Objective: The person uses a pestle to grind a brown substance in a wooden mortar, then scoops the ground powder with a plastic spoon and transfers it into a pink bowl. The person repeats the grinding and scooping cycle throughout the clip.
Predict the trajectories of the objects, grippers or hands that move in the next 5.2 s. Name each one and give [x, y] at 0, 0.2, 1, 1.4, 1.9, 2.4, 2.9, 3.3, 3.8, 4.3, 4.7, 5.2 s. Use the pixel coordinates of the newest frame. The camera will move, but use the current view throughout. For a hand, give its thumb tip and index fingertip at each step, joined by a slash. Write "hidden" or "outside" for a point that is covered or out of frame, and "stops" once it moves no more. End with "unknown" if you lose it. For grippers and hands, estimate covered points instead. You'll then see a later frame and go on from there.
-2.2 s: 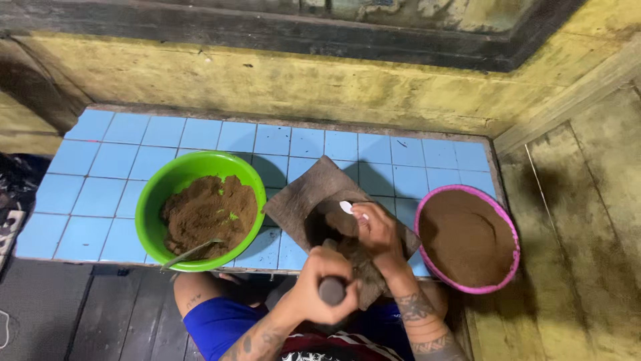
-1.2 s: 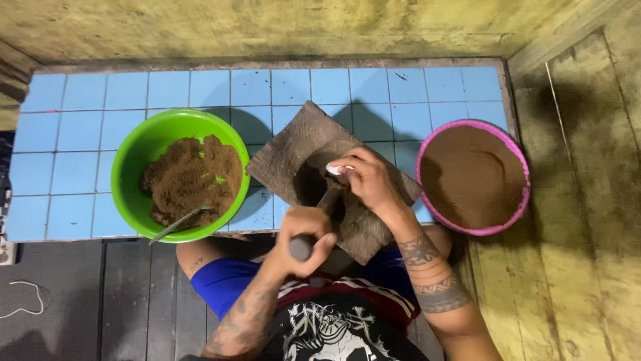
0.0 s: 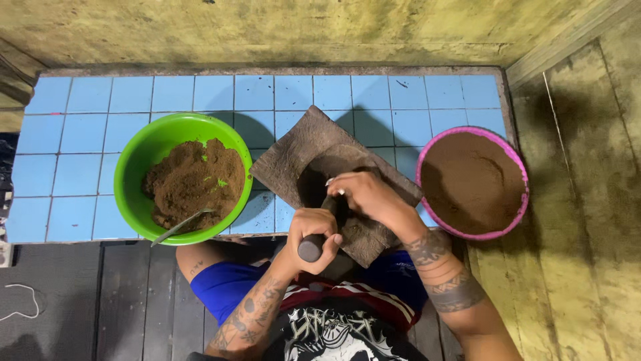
dark wooden pestle: [322, 219] [323, 217] [323, 215] [324, 218] [337, 217] [325, 210] [312, 212] [304, 210] [319, 218] [331, 225] [319, 214] [332, 214]
white plastic spoon: [335, 187] [351, 167] [352, 177] [341, 182] [341, 179] [340, 178] [339, 179] [345, 174] [355, 167] [348, 176] [368, 176] [348, 181]
left hand: [340, 231]/[327, 250] [341, 231]/[326, 248] [341, 232]/[327, 248] [342, 231]/[327, 250] [352, 227]/[338, 246] [353, 213]/[339, 229] [340, 215]/[324, 237] [312, 203]/[304, 224] [334, 217]/[318, 237] [356, 243]/[329, 259] [335, 220]/[313, 235] [349, 229]/[329, 246]
right hand: [347, 195]/[333, 198] [370, 176]/[346, 174] [357, 181]/[349, 178] [347, 185]/[338, 188] [340, 177]/[335, 178] [344, 177]/[336, 177] [339, 176]/[335, 176] [347, 175]/[338, 172] [357, 167]/[348, 169] [364, 185]/[344, 179] [364, 177]/[367, 181] [349, 180]/[344, 182]

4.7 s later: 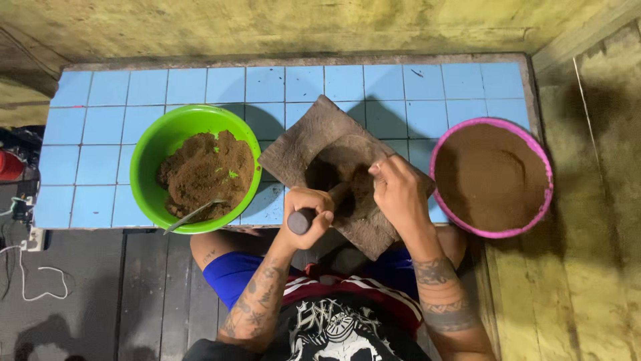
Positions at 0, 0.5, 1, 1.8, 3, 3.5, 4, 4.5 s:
dark wooden pestle: [322, 206] [334, 206] [332, 207] [337, 215] [328, 213] [335, 196] [336, 211] [334, 212]
white plastic spoon: [376, 168] [355, 173] [346, 165] [354, 163] [356, 158] [357, 159] [352, 166] [350, 172]
left hand: [337, 212]/[315, 227] [351, 221]/[330, 238] [352, 223]/[332, 239] [365, 226]/[331, 240] [352, 215]/[328, 239] [354, 200]/[335, 219] [361, 223]/[338, 236] [362, 224]/[336, 237]
right hand: [371, 169]/[374, 174] [356, 172]/[351, 174] [357, 167]/[338, 167] [355, 163]/[350, 164] [361, 153]/[355, 156] [360, 155]/[356, 160] [368, 174]/[346, 169] [361, 179]/[344, 178]

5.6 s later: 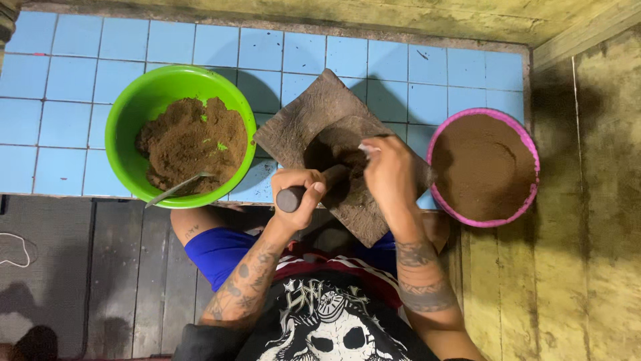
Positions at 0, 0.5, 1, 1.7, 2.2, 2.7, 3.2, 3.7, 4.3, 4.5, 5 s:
dark wooden pestle: [317, 185] [317, 184] [318, 182] [339, 185] [332, 192] [349, 204] [335, 192] [348, 189] [339, 208] [341, 201] [344, 197]
white plastic spoon: [370, 147] [350, 160] [373, 151] [383, 155] [354, 152] [354, 155] [353, 151] [356, 145] [355, 150] [348, 157] [353, 166]
left hand: [325, 180]/[311, 205] [324, 176]/[311, 199] [322, 178]/[310, 204] [357, 190]/[335, 208] [346, 200]/[328, 216] [374, 213]/[349, 234] [350, 195]/[329, 217] [369, 199]/[347, 215] [366, 209]/[344, 231] [361, 203]/[343, 223] [366, 200]/[344, 220]
right hand: [376, 154]/[361, 148] [345, 161]/[333, 155] [375, 155]/[366, 153] [391, 153]/[377, 153] [356, 154]/[349, 156] [351, 152]/[346, 154] [352, 148]/[347, 150] [356, 147]/[349, 148] [356, 150]/[349, 149] [350, 159]/[342, 163] [350, 166]/[346, 171]

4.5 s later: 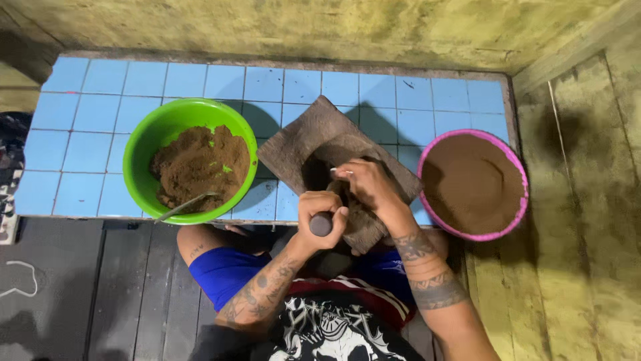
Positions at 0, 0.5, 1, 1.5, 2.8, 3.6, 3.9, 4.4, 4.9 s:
dark wooden pestle: [329, 204] [328, 198] [332, 206] [341, 207] [328, 211] [286, 191] [335, 196] [332, 203] [304, 206]
white plastic spoon: [340, 171] [345, 180] [350, 169] [341, 178] [341, 170] [344, 162] [345, 164] [344, 169] [354, 158]
left hand: [346, 204]/[331, 225] [347, 198]/[330, 219] [358, 222]/[334, 245] [371, 218]/[351, 236] [352, 226]/[333, 246] [276, 199]/[281, 210] [356, 201]/[342, 217] [351, 210]/[334, 229] [301, 206]/[296, 223]
right hand: [342, 173]/[335, 177] [343, 179]/[339, 184] [352, 166]/[345, 171] [343, 174]/[341, 181] [343, 170]/[332, 172] [352, 162]/[343, 163] [355, 168]/[341, 168] [353, 172]/[345, 168] [357, 154]/[352, 157]

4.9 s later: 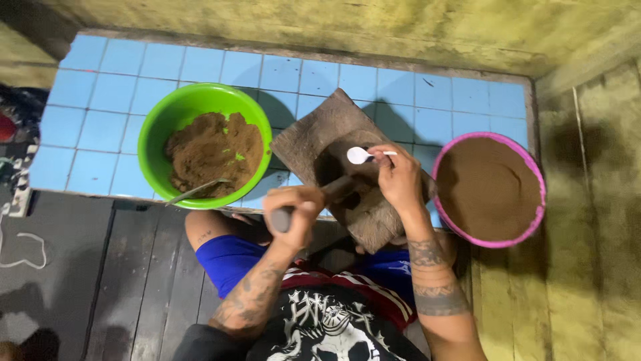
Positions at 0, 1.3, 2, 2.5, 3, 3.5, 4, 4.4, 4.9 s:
dark wooden pestle: [317, 200] [178, 174] [180, 167] [179, 165] [170, 162] stops
white plastic spoon: [370, 154] [368, 155] [269, 165] [258, 167] [383, 152] [381, 173] [369, 167] [380, 167] [391, 165]
left hand: [316, 199]/[309, 216] [111, 179]/[121, 191] [116, 171]/[126, 179] [130, 177]/[121, 182] [267, 218]/[263, 210] [361, 142]/[362, 150] [357, 142]/[359, 147] [355, 134]/[364, 142] [357, 122]/[374, 138]
right hand: [374, 151]/[368, 153] [377, 149]/[369, 152] [280, 164]/[270, 162] [273, 162]/[260, 162] [409, 144]/[389, 146] [381, 166]/[381, 170] [372, 159]/[368, 161] [389, 158]/[380, 159] [408, 157]/[396, 156]

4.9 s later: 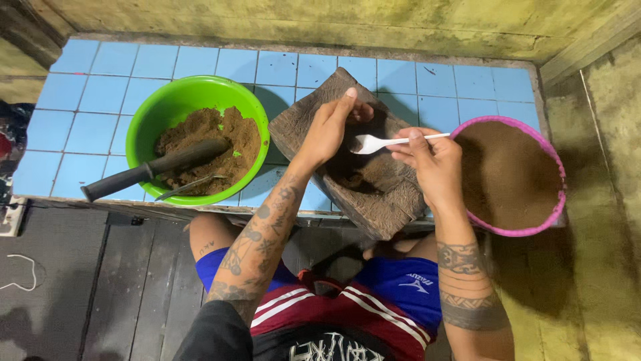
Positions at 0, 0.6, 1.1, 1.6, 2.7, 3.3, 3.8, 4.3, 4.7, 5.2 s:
white plastic spoon: [397, 141] [451, 142] [595, 182] [606, 197] [568, 180] [564, 183] [551, 186] [549, 186] [570, 180] [549, 182]
left hand: [357, 91]/[376, 112] [401, 103]/[422, 117] [577, 122]/[570, 141] [584, 119]/[555, 123] [576, 116]/[552, 120] [578, 117]/[552, 124] [571, 105]/[538, 109] stops
right hand: [415, 130]/[401, 132] [474, 133]/[457, 131] [638, 184]/[611, 175] [636, 205]/[615, 198] [582, 187]/[572, 180] [577, 190]/[565, 184] [554, 200]/[546, 187] [551, 204]/[548, 183] [570, 196]/[574, 185] [550, 197]/[547, 189]

